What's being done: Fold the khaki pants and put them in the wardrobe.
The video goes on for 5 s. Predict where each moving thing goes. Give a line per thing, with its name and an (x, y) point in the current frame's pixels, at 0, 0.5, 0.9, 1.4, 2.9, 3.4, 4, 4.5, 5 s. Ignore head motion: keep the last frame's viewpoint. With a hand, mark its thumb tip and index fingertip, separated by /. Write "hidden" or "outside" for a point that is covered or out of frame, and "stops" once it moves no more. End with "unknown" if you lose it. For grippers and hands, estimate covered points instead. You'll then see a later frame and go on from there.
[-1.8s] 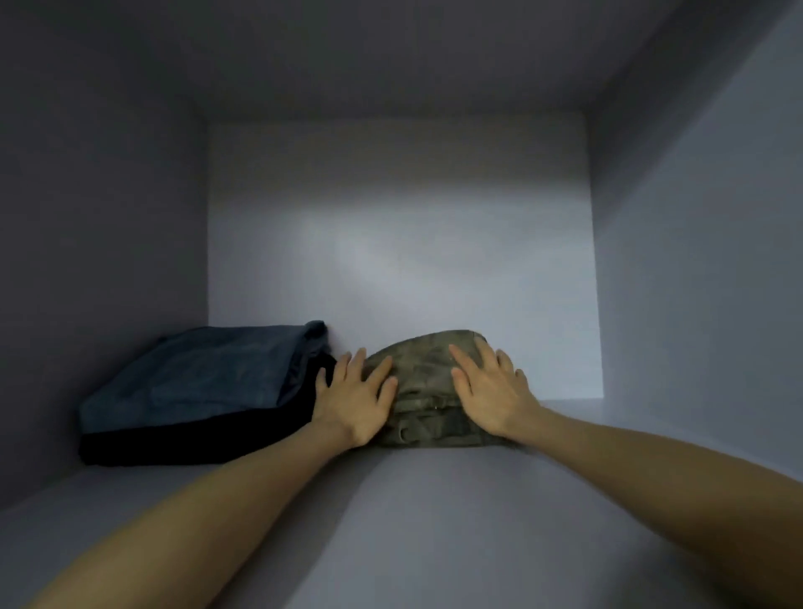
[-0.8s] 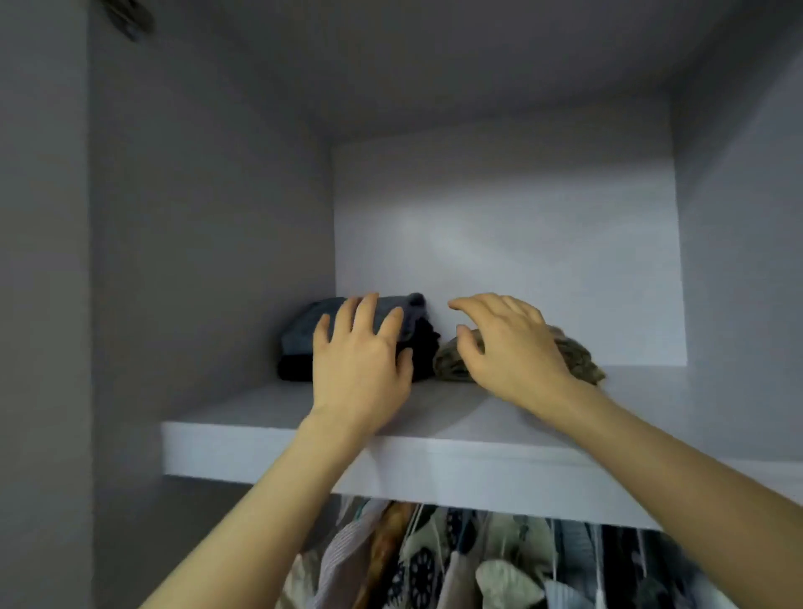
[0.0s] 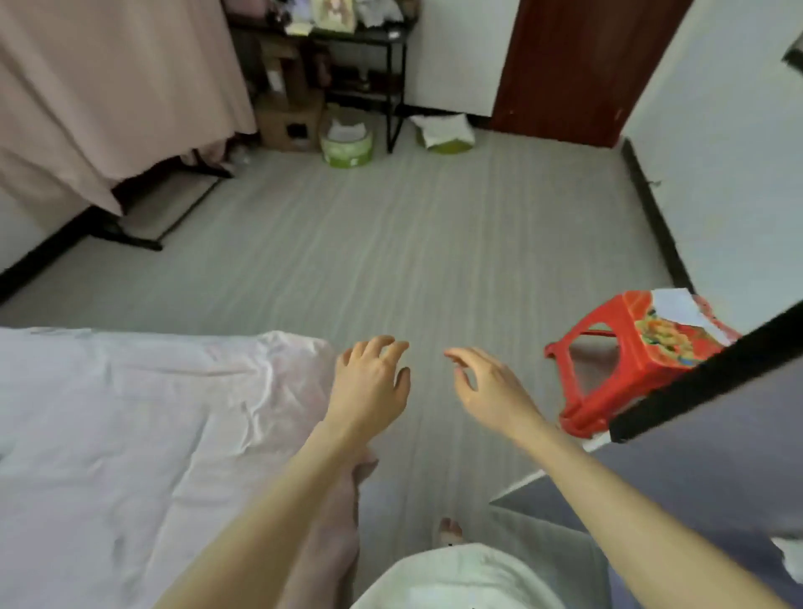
left hand: (406, 364)/(406, 335) (321, 231)/(312, 220) (251, 174)/(242, 171) (95, 157)/(80, 158) outside outside outside outside outside
right hand: (455, 369)/(444, 351) (373, 225)/(366, 225) (288, 166)/(281, 171) (131, 143)/(124, 151) outside outside outside outside outside

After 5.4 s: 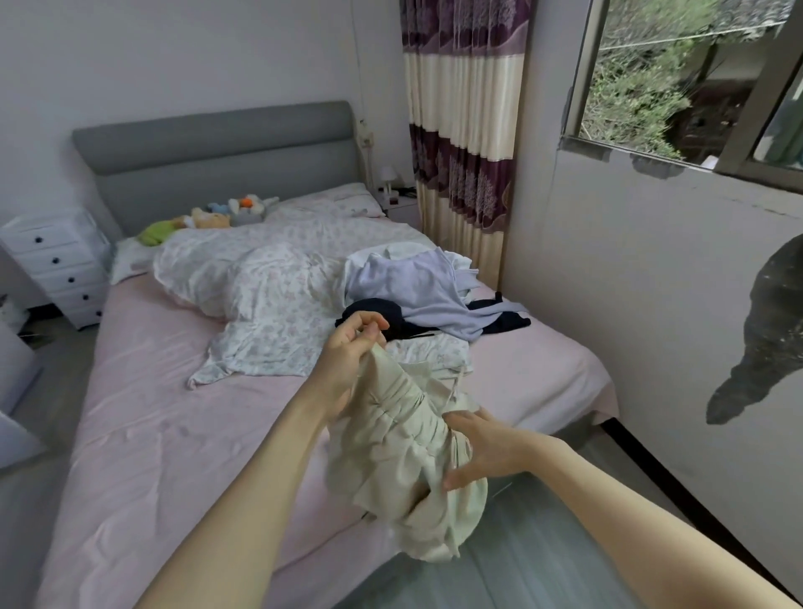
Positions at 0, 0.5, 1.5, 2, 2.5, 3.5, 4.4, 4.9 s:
khaki cargo pants: (404, 452) (396, 469) (537, 337) (792, 225) (707, 394) (609, 423) (557, 431) (529, 432)
left hand: (377, 323)/(388, 328) (347, 349)/(333, 320) (512, 177)/(494, 194) outside (593, 190)/(614, 206) (605, 290)/(628, 280) (523, 296)/(552, 255) (494, 346)/(492, 317)
right hand: (440, 481)/(435, 418) (472, 489)/(475, 461) outside outside outside (712, 236)/(684, 236) (746, 287)/(726, 284) (697, 329)/(696, 335)

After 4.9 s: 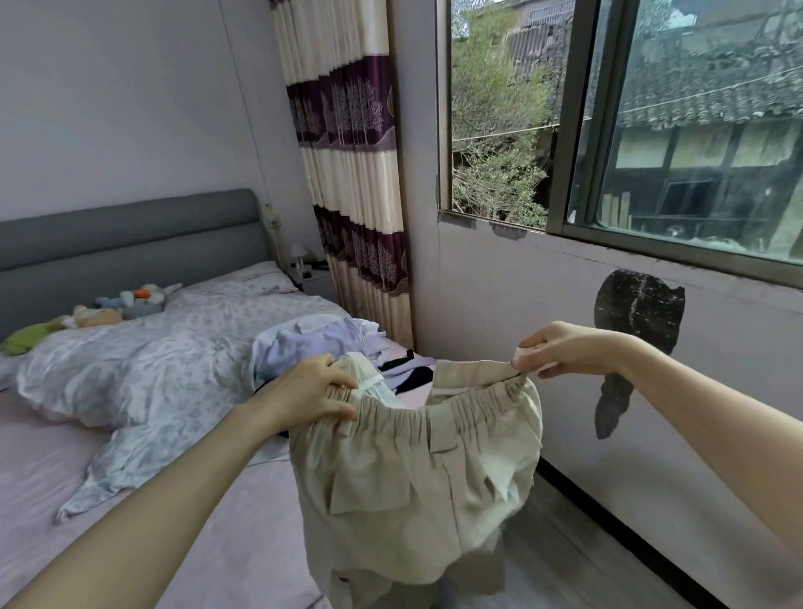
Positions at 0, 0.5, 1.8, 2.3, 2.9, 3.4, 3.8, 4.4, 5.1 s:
khaki cargo pants: (417, 483) (426, 510) (440, 500) (462, 461) (482, 463) (469, 450) (435, 353) (128, 478) (138, 519)
left hand: (359, 409)/(359, 382) (352, 387)/(344, 385) (400, 385)/(406, 389) (411, 363)/(419, 372) (421, 350)/(433, 372) (445, 350)/(446, 351) (395, 225)/(395, 226) outside (14, 541)/(28, 532)
right hand: (510, 366)/(515, 370) (510, 401)/(515, 403) (437, 382)/(441, 399) (494, 331)/(495, 348) (472, 349)/(491, 360) (481, 350)/(455, 358) (425, 247)/(420, 235) (94, 419)/(97, 407) (59, 518)/(34, 544)

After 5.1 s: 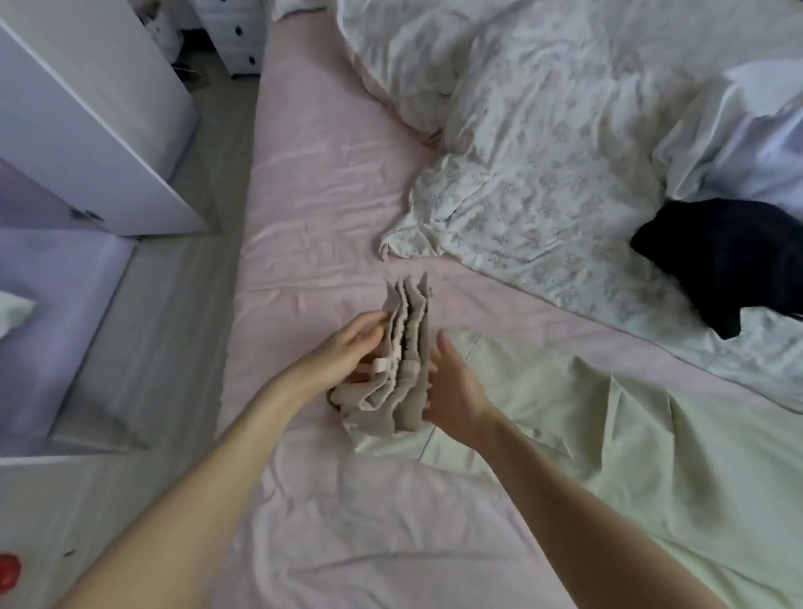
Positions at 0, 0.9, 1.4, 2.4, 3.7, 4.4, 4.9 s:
khaki cargo pants: (552, 421) (558, 423) (502, 413) (553, 427) (694, 473) (681, 465) (684, 469)
left hand: (380, 327)/(393, 317) (443, 431)/(422, 371) (384, 414)/(383, 416) (417, 416)/(402, 395) (567, 447)/(530, 413) (558, 444)/(552, 436) (583, 434)/(558, 401)
right hand: (436, 330)/(396, 338) (542, 380)/(568, 360) (429, 323)/(440, 327) (459, 405)/(446, 380) (644, 390)/(643, 367) (620, 349)/(615, 351) (586, 347)/(558, 339)

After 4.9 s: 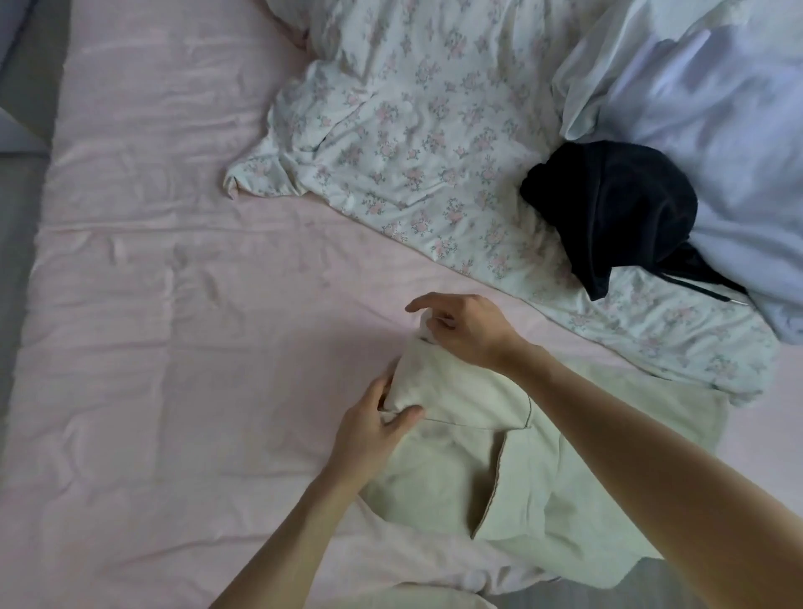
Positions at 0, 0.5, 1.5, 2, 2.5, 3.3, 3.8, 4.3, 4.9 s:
khaki cargo pants: (514, 446) (512, 438) (513, 441) (593, 459) (632, 483) hidden (659, 584) (483, 328) (468, 288)
left hand: (422, 409)/(406, 371) (413, 343)/(409, 335) (411, 397)/(402, 363) (520, 344)/(550, 371) (636, 362)/(605, 376) unknown
right hand: (436, 312)/(409, 302) (493, 340)/(483, 311) (462, 415)/(472, 384) (507, 445)/(574, 390) (604, 526)/(668, 499) unknown

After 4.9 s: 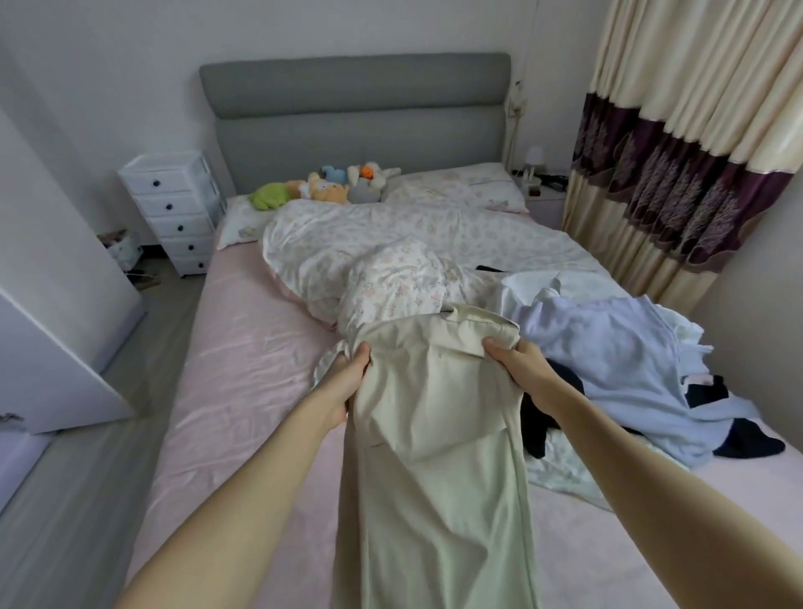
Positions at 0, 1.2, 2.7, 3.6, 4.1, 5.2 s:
khaki cargo pants: (437, 452) (419, 587) (424, 565) (428, 565) (419, 568) (421, 544)
left hand: (368, 343)/(378, 351) outside (369, 475)/(366, 489) (398, 556)/(392, 537) (383, 590)/(368, 553) (384, 582)/(376, 579)
right hand: (482, 339)/(480, 344) outside (471, 465)/(475, 472) (499, 570)/(504, 561) outside (474, 588)/(468, 572)

